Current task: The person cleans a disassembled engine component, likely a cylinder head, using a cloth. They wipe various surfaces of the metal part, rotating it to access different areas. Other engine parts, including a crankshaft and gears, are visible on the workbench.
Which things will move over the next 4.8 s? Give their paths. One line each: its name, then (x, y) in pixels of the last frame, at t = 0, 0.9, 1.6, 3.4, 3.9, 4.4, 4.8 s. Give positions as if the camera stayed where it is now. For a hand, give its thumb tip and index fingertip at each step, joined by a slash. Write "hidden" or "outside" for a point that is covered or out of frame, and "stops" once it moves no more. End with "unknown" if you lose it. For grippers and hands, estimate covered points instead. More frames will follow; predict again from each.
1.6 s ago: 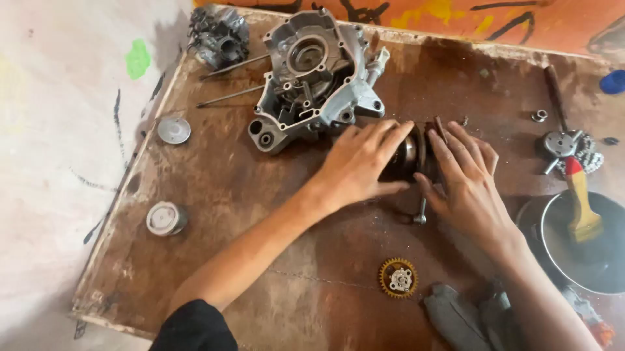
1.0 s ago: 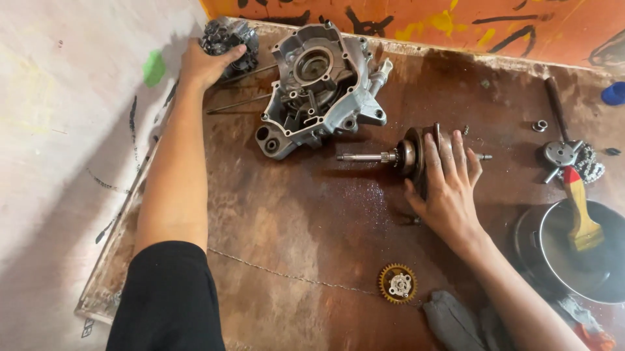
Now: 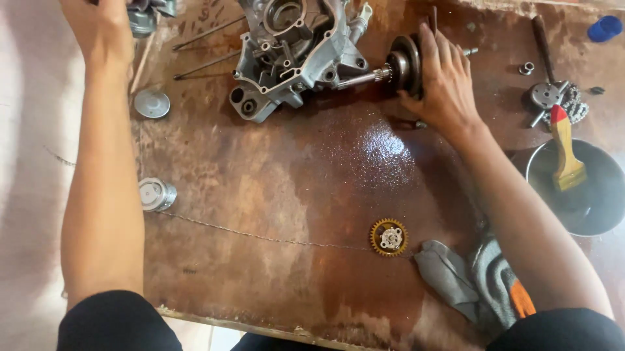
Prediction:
metal carburetor with intake elbow: (146, 14) (371, 147) (384, 153) (359, 136) (365, 139) stops
small folded gray-brown abrasive cloth: (434, 20) hidden hidden hidden (470, 131) (436, 127) (408, 144)
left hand: outside (360, 177)/(347, 111) (370, 180)/(359, 129) (375, 179)/(330, 112) (377, 198)/(343, 110) (365, 175)/(344, 117) (369, 169)/(346, 123)
right hand: (403, 92)/(430, 23) (612, 175)/(607, 161) (539, 193)/(544, 175) unknown

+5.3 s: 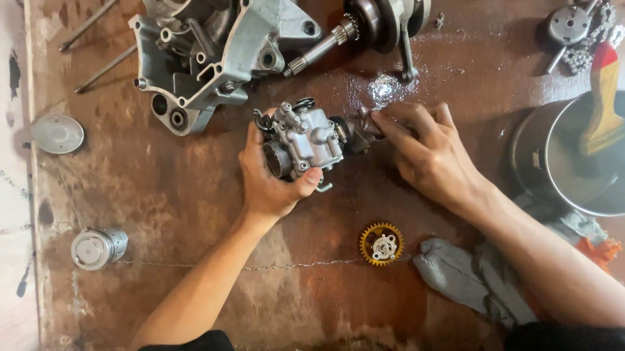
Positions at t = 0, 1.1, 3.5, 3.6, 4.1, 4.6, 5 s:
metal carburetor with intake elbow: (308, 139) (302, 141) (342, 151) (343, 152) (338, 152) (321, 142) (324, 150)
small folded gray-brown abrasive cloth: (374, 123) (382, 136) hidden hidden (378, 97) (379, 113) (403, 133)
left hand: (320, 171)/(283, 116) (314, 172)/(282, 118) (340, 175)/(348, 172) (336, 172)/(345, 171) (332, 168)/(336, 164) (340, 186)/(313, 140) (337, 197)/(314, 145)
right hand: (401, 140)/(380, 108) (401, 137)/(387, 123) unknown

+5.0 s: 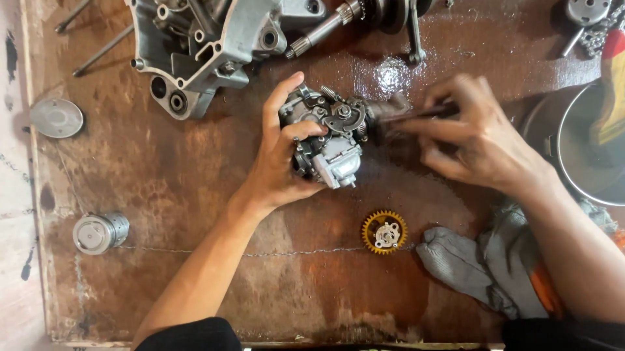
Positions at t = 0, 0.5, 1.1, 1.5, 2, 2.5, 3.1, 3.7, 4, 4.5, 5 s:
metal carburetor with intake elbow: (330, 135) (333, 138) (332, 134) (331, 131) (325, 126) (329, 102) (327, 104) (319, 109) (317, 106) stops
small folded gray-brown abrasive cloth: (415, 116) (403, 108) (409, 106) (390, 97) (425, 86) (388, 116) (385, 124) (382, 132) (379, 146) (391, 132) (376, 137)
left hand: (343, 184)/(319, 129) (338, 186)/(317, 126) (343, 179)/(314, 120) (344, 174)/(310, 114) (336, 161)/(283, 95) (333, 152)/(282, 97) (333, 145)/(291, 91) (319, 149)/(281, 95) (328, 145)/(285, 91) (325, 140)/(282, 86) (325, 141)/(279, 87)
right hand: (425, 144)/(408, 118) (403, 155)/(391, 111) (421, 138)/(413, 101) (390, 153)/(382, 97) (434, 113)/(428, 75) (408, 146)/(399, 123) (400, 150)/(392, 138) (381, 172)/(374, 148) (387, 170)/(378, 154) (387, 163)/(384, 150) (375, 163)/(374, 152)

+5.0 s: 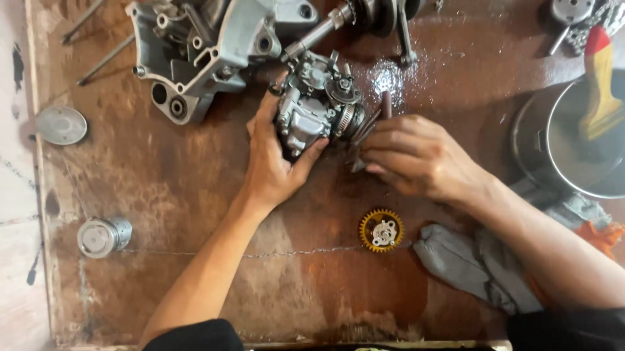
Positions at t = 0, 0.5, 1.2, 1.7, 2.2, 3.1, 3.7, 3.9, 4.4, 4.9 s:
metal carburetor with intake elbow: (317, 104) (319, 107) (319, 109) (320, 107) (317, 107) (317, 107) (318, 106) (311, 113) (313, 107) (310, 116)
small folded gray-brown abrasive cloth: (373, 135) (371, 132) (365, 148) (381, 126) (379, 126) (369, 148) (377, 132) (378, 134) (369, 148) (366, 150)
left hand: (324, 141)/(278, 89) (324, 143)/(281, 92) (325, 143)/(283, 92) (324, 144)/(281, 93) (323, 145)/(281, 92) (324, 144)/(278, 91) (322, 146)/(277, 93) (319, 148)/(274, 113) (305, 149)/(260, 94) (294, 120)/(283, 91)
right hand: (373, 160)/(372, 150) (373, 161)/(367, 145) (371, 171)/(361, 154) (392, 155)/(378, 136) (393, 159)/(373, 137) (383, 177)/(368, 159) (390, 152)/(376, 131) (390, 156)/(378, 136) (385, 175)/(365, 152) (379, 174)/(361, 149)

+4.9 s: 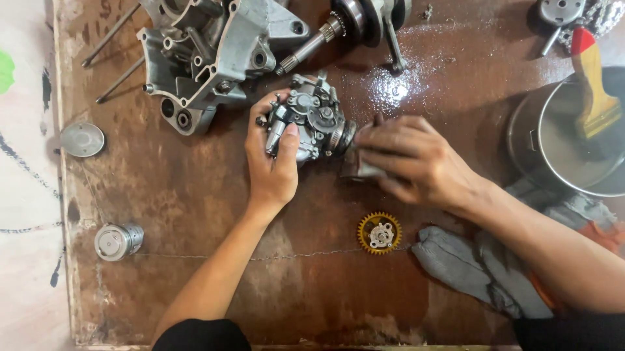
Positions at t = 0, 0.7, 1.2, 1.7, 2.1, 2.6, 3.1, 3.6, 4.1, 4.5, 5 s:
small folded gray-brown abrasive cloth: (367, 156) (372, 145) (379, 173) (377, 180) (377, 170) (374, 170) (380, 173) (431, 130) (380, 176) (392, 138) (378, 182)
left hand: (293, 127)/(283, 99) (296, 142)/(283, 117) (296, 144)/(283, 114) (297, 140)/(284, 113) (297, 139)/(284, 108) (297, 136)/(286, 107) (299, 137)/(286, 109) (298, 136)/(287, 109) (296, 139)/(285, 105) stops
right hand: (380, 179)/(361, 155) (385, 164)/(377, 149) (382, 171)/(371, 157) (387, 179)/(369, 159) (395, 176)/(369, 154) (398, 176)/(367, 151) (395, 171)/(372, 159) (415, 125)/(411, 116) (392, 166)/(373, 155) (401, 139)/(381, 127) (391, 177)/(374, 163)

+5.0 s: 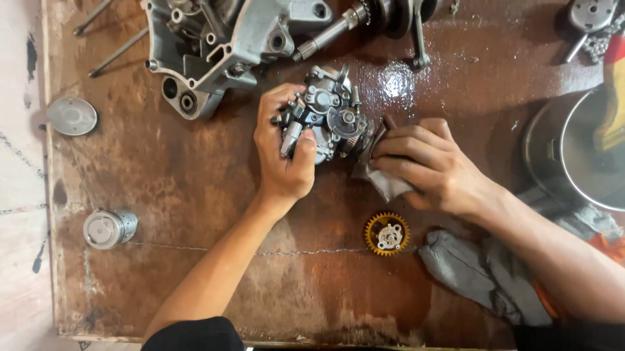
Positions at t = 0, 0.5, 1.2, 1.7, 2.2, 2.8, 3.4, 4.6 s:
small folded gray-brown abrasive cloth: (387, 177) (384, 175) (383, 176) (383, 171) (384, 165) (395, 157) (390, 153) (377, 122)
left hand: (312, 131)/(297, 94) (311, 114)/(297, 86) (312, 115)/(295, 84) (309, 115)/(291, 84) (310, 119)/(292, 87) stops
right hand: (400, 173)/(385, 158) (395, 185)/(372, 153) (396, 178)/(374, 160) (385, 175)/(373, 153) (401, 180)/(370, 144) (407, 167)/(387, 133) (393, 173)/(386, 139) (390, 159)/(372, 131)

